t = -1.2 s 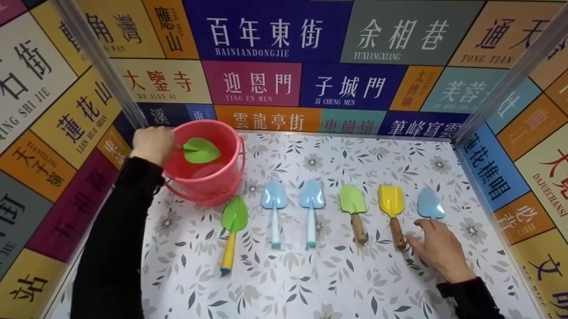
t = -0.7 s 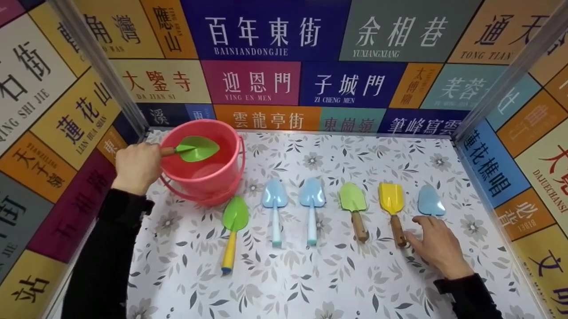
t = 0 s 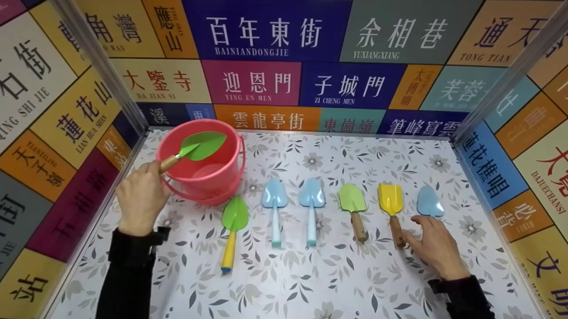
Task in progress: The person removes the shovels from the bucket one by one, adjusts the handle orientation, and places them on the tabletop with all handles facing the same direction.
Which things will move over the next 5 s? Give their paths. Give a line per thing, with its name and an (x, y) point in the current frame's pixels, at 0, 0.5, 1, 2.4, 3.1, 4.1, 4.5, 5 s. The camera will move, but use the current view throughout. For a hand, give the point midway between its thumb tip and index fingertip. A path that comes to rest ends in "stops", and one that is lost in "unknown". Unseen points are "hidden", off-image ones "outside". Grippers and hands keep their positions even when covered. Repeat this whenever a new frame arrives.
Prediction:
green pointed shovel with wooden handle: (187, 152) (228, 169) (275, 179) (321, 206) (319, 208) (315, 206) (282, 204) (230, 218)
left hand: (166, 167) (211, 182) (264, 196) (309, 224) (314, 225) (307, 221) (280, 222) (232, 236)
right hand: (413, 221) (401, 209) (372, 191) (343, 181) (338, 183) (342, 182) (359, 189) (403, 192)

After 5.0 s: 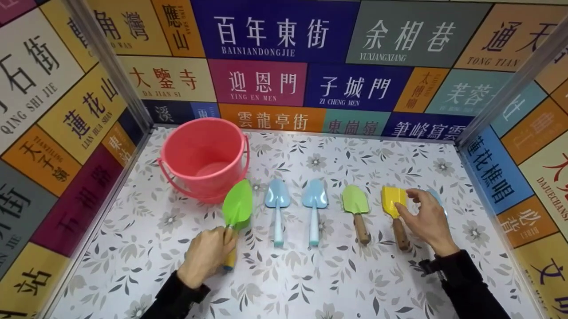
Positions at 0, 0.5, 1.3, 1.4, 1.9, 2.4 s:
green pointed shovel with wooden handle: (233, 217) (208, 232) (187, 234) (186, 232) (184, 230) hidden
left hand: (235, 235) (211, 250) (193, 251) (192, 249) (189, 244) unknown
right hand: (407, 195) (422, 197) (429, 200) stops

